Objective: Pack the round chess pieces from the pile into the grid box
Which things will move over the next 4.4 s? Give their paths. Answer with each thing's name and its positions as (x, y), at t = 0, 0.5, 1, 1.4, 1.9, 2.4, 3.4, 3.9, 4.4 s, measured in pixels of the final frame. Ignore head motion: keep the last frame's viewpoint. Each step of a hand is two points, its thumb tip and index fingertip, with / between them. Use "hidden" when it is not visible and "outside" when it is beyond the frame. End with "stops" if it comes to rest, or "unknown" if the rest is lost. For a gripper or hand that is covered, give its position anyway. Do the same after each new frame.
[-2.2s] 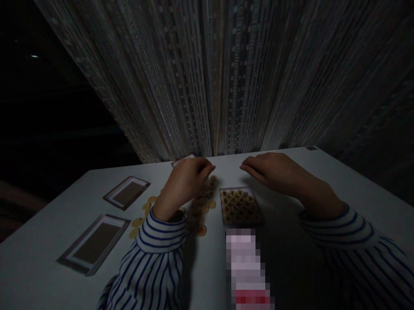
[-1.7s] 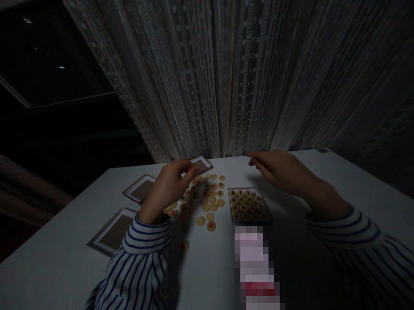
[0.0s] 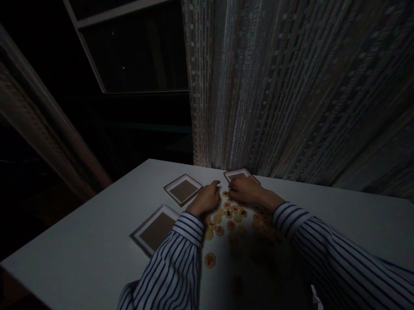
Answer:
round wooden chess piece with black character: hidden hidden (225, 186) (229, 185) (250, 193) (298, 202) (344, 201) (350, 203) (359, 207)
left hand: (218, 191)/(220, 182) (219, 192)/(221, 183) (219, 183)/(220, 176) (225, 182)/(225, 177) (250, 188)/(251, 185) (300, 199)/(295, 195) (341, 198)/(343, 197) (351, 199)/(347, 197) (362, 200)/(350, 201)
right hand: (230, 193)/(231, 191) (225, 194)/(228, 192) (226, 190)/(226, 186) (230, 190)/(227, 183) (249, 197)/(244, 186) (301, 213)/(293, 196) (363, 216)/(343, 201) (365, 211)/(349, 203) (374, 214)/(355, 205)

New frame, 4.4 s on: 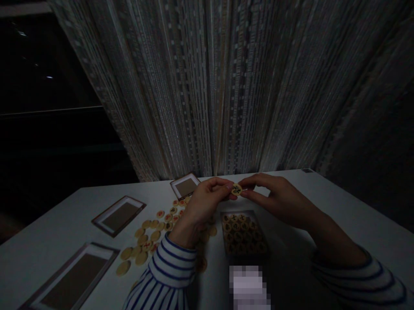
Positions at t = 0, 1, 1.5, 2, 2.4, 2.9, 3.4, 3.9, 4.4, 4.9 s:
round wooden chess piece with black character: (237, 189) (237, 187) (235, 188) (239, 191) (240, 189) (238, 194) (239, 194) (241, 195) (248, 203) (250, 211)
left hand: (236, 184)/(234, 186) (243, 194)/(237, 184) (241, 190)/(240, 185) (239, 186)/(245, 185) (242, 189)/(245, 184) (237, 191)/(241, 190) (236, 192)/(239, 192) (231, 194)/(233, 188) (227, 206)/(227, 202) (227, 209)/(226, 207)
right hand: (242, 192)/(236, 189) (243, 194)/(231, 185) (243, 194)/(236, 189) (241, 196)/(238, 189) (241, 190)/(242, 192) (240, 199)/(236, 191) (238, 200)/(236, 192) (243, 199)/(238, 193) (249, 205)/(245, 202) (256, 213)/(252, 215)

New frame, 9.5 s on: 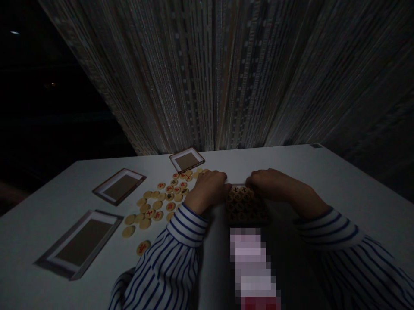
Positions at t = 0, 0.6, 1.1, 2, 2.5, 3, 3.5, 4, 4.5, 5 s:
left hand: (229, 185)/(225, 180) (229, 185)/(225, 181) (225, 180)/(224, 175) (225, 226)/(228, 225) (225, 224)/(231, 222) (176, 206)/(180, 203) (184, 259)/(185, 259) (202, 230)/(201, 222) (206, 234)/(204, 219) (204, 234)/(202, 222)
right hand: (255, 187)/(251, 190) (256, 187)/(251, 191) (256, 176)/(249, 175) (267, 205)/(257, 201) (267, 204)/(257, 201) (277, 199)/(272, 200) (273, 202)/(270, 202) (268, 197)/(265, 196) (252, 212)/(246, 215) (251, 214)/(246, 217)

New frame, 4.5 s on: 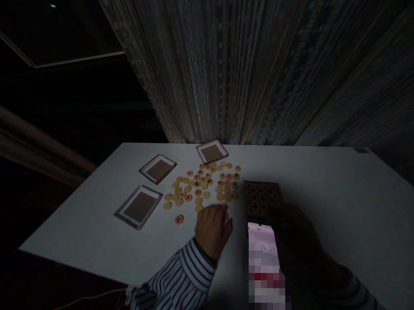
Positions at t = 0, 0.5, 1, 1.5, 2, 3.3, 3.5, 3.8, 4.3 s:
round wooden chess piece with red character: hidden hidden (229, 215) (235, 209) (247, 192) hidden hidden hidden hidden
left hand: (228, 219)/(228, 208) (226, 219)/(226, 210) (230, 219)/(229, 209) (236, 214)/(233, 200) (251, 195)/(252, 186) (262, 207)/(266, 203) (265, 208)/(267, 204) (267, 208)/(268, 208) (250, 202)/(251, 200)
right hand: (273, 213)/(266, 213) (272, 214)/(266, 215) (272, 215)/(267, 217) (276, 211)/(270, 213) (285, 207)/(279, 208) (276, 216)/(272, 207) (276, 217)/(272, 207) (273, 218)/(271, 207) (289, 211)/(285, 204)

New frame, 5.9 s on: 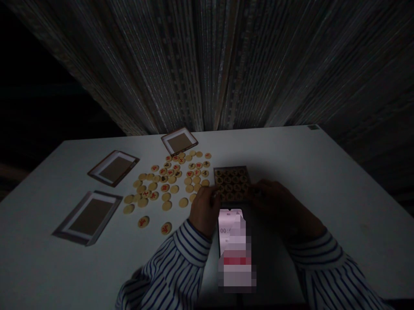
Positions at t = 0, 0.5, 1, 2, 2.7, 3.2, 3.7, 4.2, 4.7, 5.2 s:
left hand: (216, 195)/(219, 188) (216, 195)/(219, 188) (215, 196)/(219, 188) (214, 194)/(217, 188) (212, 193)/(214, 191) (176, 214)/(181, 208) (156, 235)/(159, 225) (161, 236)/(160, 227) (167, 236)/(164, 225) (167, 234)/(165, 223)
right hand: (250, 196)/(247, 191) (250, 196)/(247, 193) (250, 196)/(247, 194) (256, 188)/(255, 188) (261, 183)/(253, 177) (255, 188)/(248, 183) (223, 210)/(219, 211) (199, 212)/(195, 209) (192, 231)/(187, 226) (193, 232)/(187, 228)

